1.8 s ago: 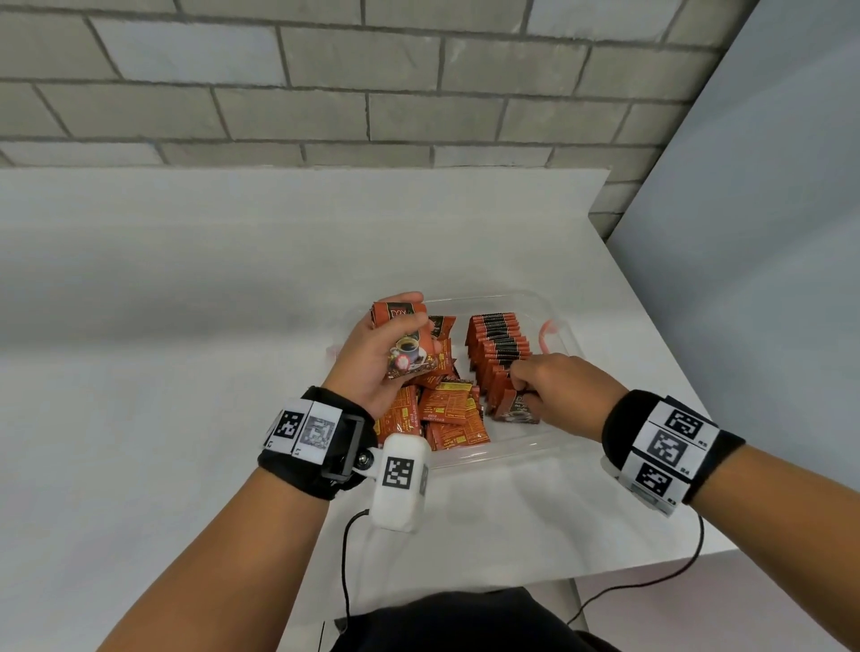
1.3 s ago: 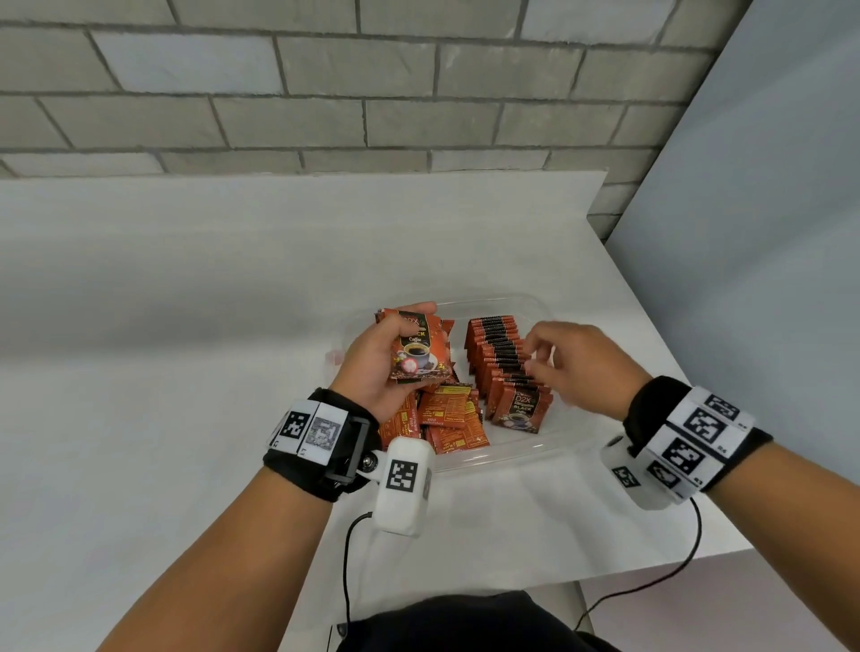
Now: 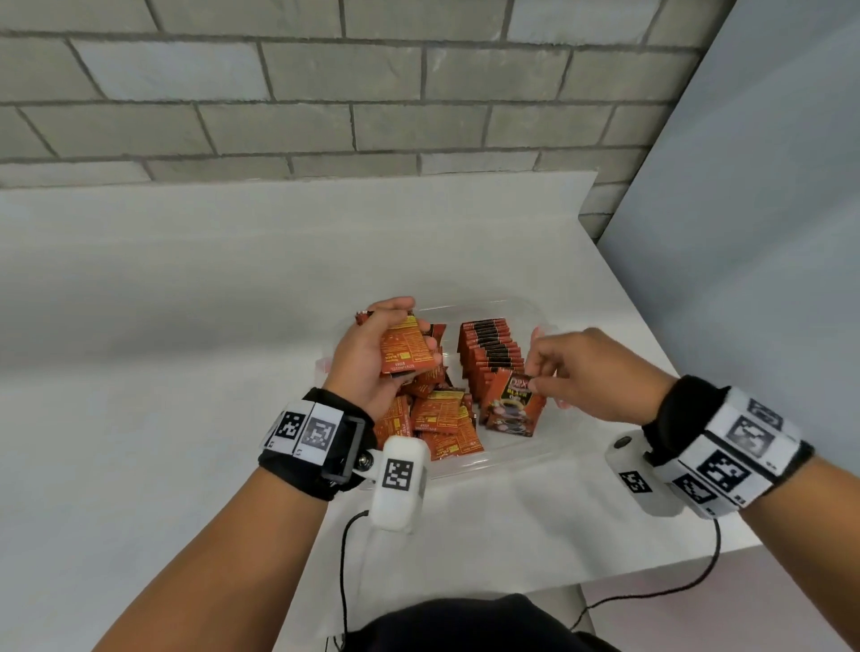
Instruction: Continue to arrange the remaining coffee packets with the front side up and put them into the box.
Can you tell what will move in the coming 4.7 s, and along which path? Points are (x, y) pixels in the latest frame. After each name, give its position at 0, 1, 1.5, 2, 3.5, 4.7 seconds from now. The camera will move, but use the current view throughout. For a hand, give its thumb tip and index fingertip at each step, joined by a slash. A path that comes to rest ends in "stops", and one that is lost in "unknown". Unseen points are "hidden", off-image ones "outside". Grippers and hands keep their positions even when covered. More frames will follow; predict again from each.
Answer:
first stack of orange coffee packets: (403, 344) (406, 350) (448, 359) (414, 342) (411, 359) (411, 354)
orange and black coffee packet: (515, 397) (512, 416) (519, 422) (519, 422) hidden hidden
orange and black coffee packet: hidden hidden hidden (453, 341) (513, 426) (525, 422)
left hand: (406, 314)/(416, 301) (410, 314)/(424, 302) (458, 345)/(464, 330) (450, 333)/(453, 316) (431, 329)/(434, 317) (412, 294)/(439, 305)
right hand: (525, 383)/(529, 383) (523, 403)/(528, 400) (492, 340)/(488, 299) (476, 386)/(470, 364) (524, 405)/(524, 410) (492, 315)/(498, 314)

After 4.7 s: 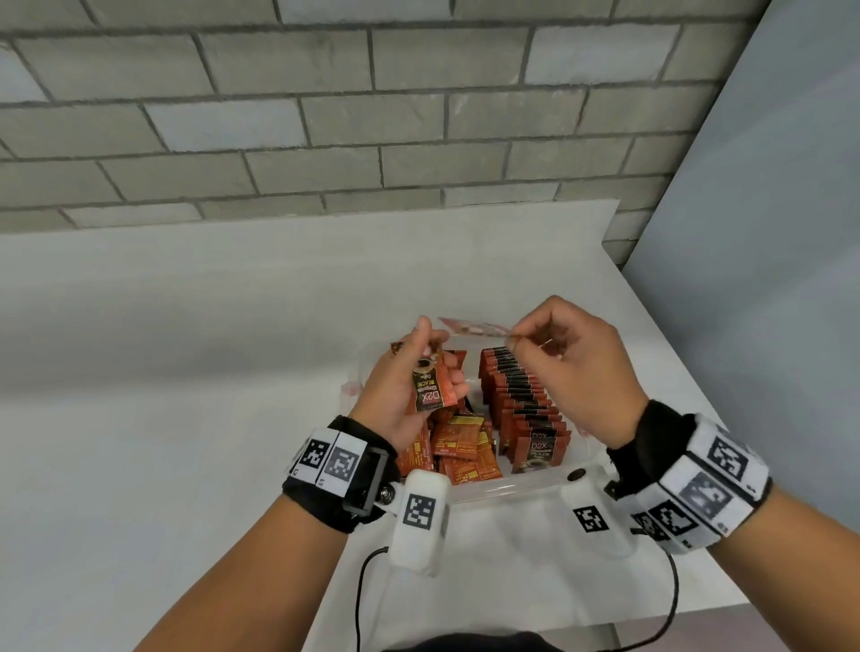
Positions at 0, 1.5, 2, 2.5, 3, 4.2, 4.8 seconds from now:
orange and black coffee packet: (476, 328) (536, 454) (534, 455) (544, 458) (544, 458) hidden hidden
orange and black coffee packet: hidden hidden hidden (482, 373) (529, 354) (535, 455) (540, 459)
left hand: (430, 323)/(457, 333) (418, 327)/(424, 325) (422, 357)/(432, 348) (483, 370)/(466, 355) (487, 345)/(490, 348) (509, 371)/(511, 389) (512, 369)/(520, 396)
right hand: (507, 342)/(512, 342) (546, 435)/(548, 448) (544, 443)/(548, 438) (495, 392)/(498, 374) (552, 351)/(541, 343) (541, 454)/(552, 448) (523, 354)/(524, 380)

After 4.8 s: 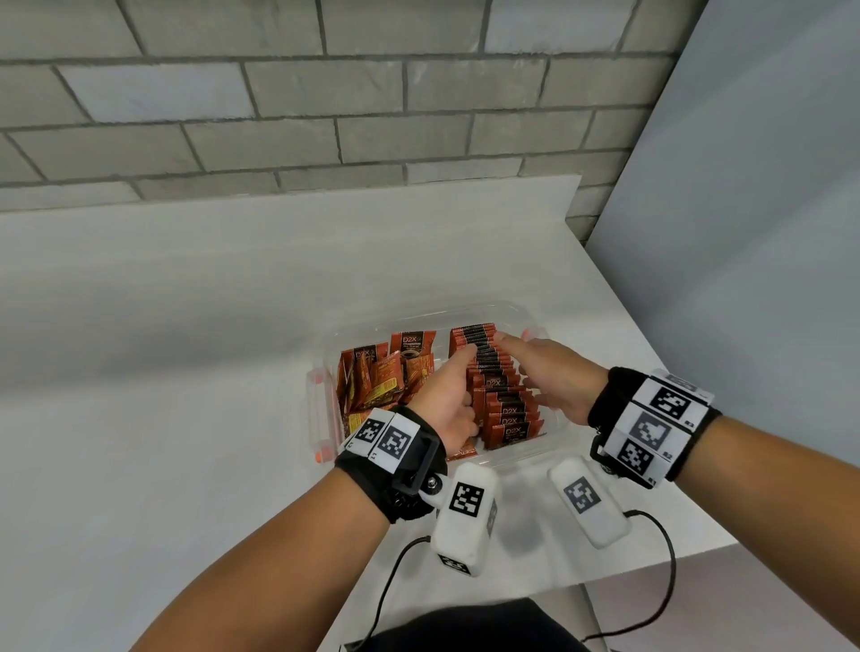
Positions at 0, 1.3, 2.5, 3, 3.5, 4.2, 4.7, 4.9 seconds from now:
second stack of orange coffee packets: hidden hidden (370, 378) (355, 382) (356, 387) (346, 379) (348, 381) (350, 388)
left hand: (482, 347)/(490, 373) (480, 335)/(496, 363) (320, 392)/(315, 369) stops
right hand: (492, 331)/(494, 358) (487, 330)/(474, 360) (382, 359)/(405, 374) (337, 379)/(351, 374) (336, 384)/(356, 385) (327, 397)/(336, 379) (326, 387)/(339, 373) (321, 389)/(336, 385)

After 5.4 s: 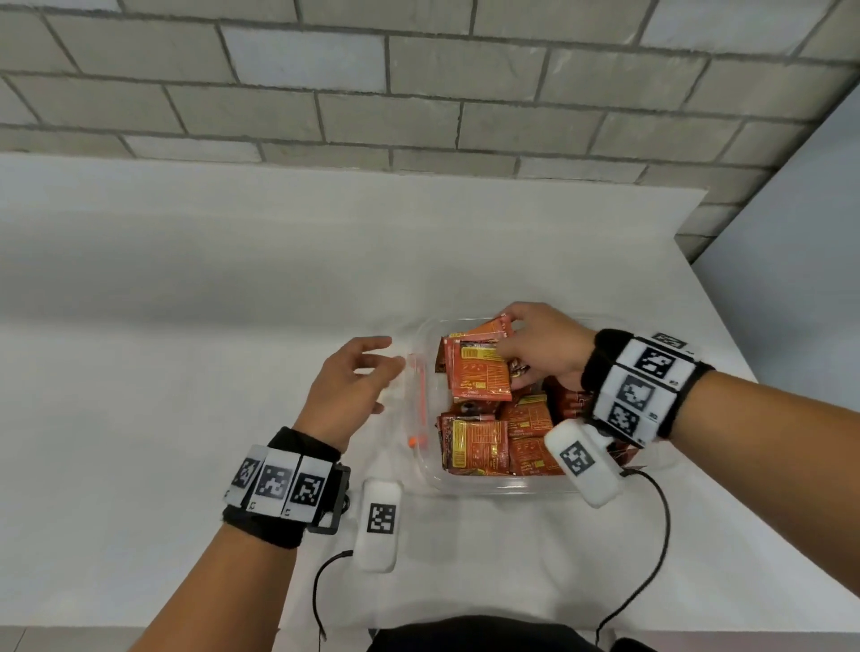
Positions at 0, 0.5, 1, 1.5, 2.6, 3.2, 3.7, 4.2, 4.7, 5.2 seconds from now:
second stack of orange coffee packets: (476, 363) (511, 355) (525, 371) (514, 354) (533, 351) (534, 344) (541, 343) (564, 349) (597, 346) (572, 342)
left hand: (398, 353)/(393, 336) (508, 330)/(528, 322) (536, 357)/(552, 349) (516, 348)/(526, 334) (518, 347)/(526, 334) (509, 340)/(521, 324) (527, 334)/(529, 317) (527, 349)/(522, 335) (509, 337)/(521, 326) (529, 333)/(545, 324)
right hand: (489, 354)/(484, 334) (528, 349)/(515, 313) (536, 357)/(551, 287) (576, 361)/(581, 328) (581, 363)/(562, 336) (562, 356)/(553, 339) (567, 357)/(553, 334) (603, 344)/(588, 324) (611, 347)/(584, 322) (585, 343)/(568, 320)

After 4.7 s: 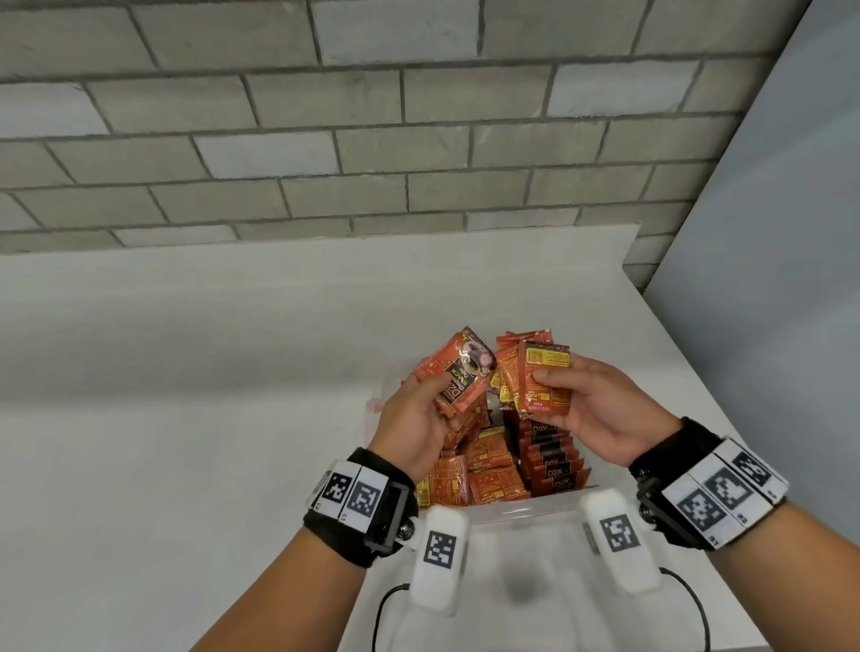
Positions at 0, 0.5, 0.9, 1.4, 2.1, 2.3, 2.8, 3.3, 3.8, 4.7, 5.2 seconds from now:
second stack of orange coffee packets: (527, 374) (504, 373) (482, 391) (463, 387) (492, 405) (496, 400) (480, 398) (452, 383) (471, 395) (472, 401) (477, 400)
orange and black coffee packet: hidden hidden hidden hidden hidden hidden (514, 403) (492, 388) (553, 418) (556, 484) (557, 484)
left hand: (449, 374)/(461, 363) (463, 369)/(479, 359) (492, 372)/(504, 360) (483, 360)/(495, 341) (513, 382)/(524, 375) (516, 391)/(524, 381) (512, 382)/(505, 372) (496, 394)/(494, 370) (497, 387)/(500, 373) (497, 390)/(496, 377) (495, 393)/(499, 382)
right hand: (534, 373)/(516, 354) (515, 373)/(500, 353) (484, 389)/(469, 364) (464, 393)/(487, 311) (473, 453)/(481, 314) (475, 452)/(482, 318) (516, 397)/(521, 344) (519, 395)/(516, 370) (574, 400)/(557, 398) (567, 477)/(560, 478) (569, 481)/(568, 475)

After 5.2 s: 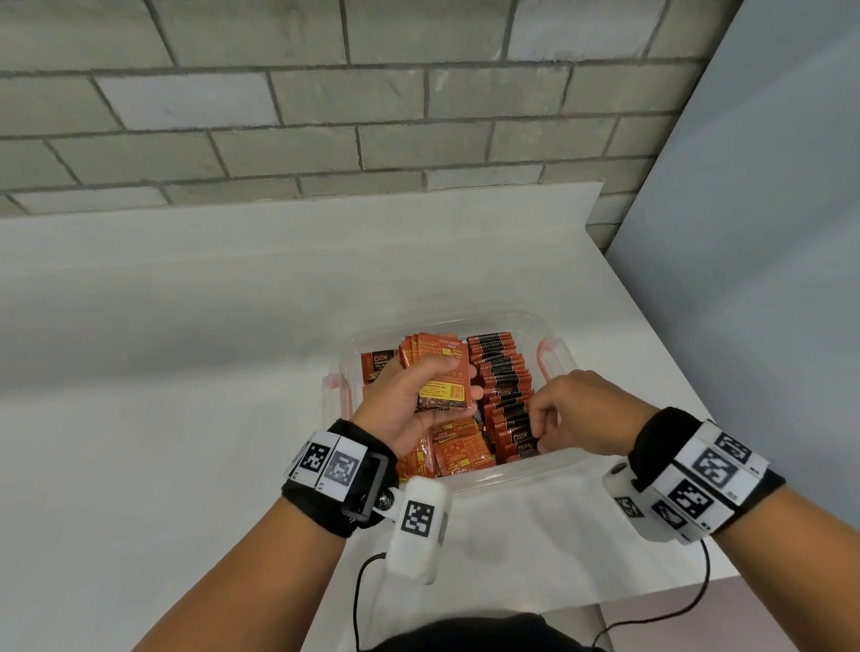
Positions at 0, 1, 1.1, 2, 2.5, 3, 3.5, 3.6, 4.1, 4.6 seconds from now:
second stack of orange coffee packets: (438, 371) (412, 348) (414, 350) (427, 353) (425, 359) (430, 365) (434, 377) (434, 381) (467, 398) (469, 399)
orange and black coffee packet: hidden (456, 359) (462, 362) (516, 359) (533, 438) (517, 451) hidden hidden hidden hidden
left hand: (457, 363)/(462, 351) (450, 357)/(460, 337) (455, 360)/(457, 335) (455, 350)/(454, 337) (451, 350)/(454, 338) (457, 356)/(460, 348) (465, 368)/(462, 367) (462, 380)/(462, 380) (483, 402)/(498, 383) (485, 404)/(503, 389)
right hand: (533, 445)/(533, 440) (465, 382)/(461, 348) (480, 352)/(475, 315) (530, 342)/(519, 332) (526, 423)/(504, 430) (528, 442)/(520, 452) (515, 435)/(524, 428) (517, 373)/(525, 374) (512, 347)/(509, 381) (510, 349)/(505, 384)

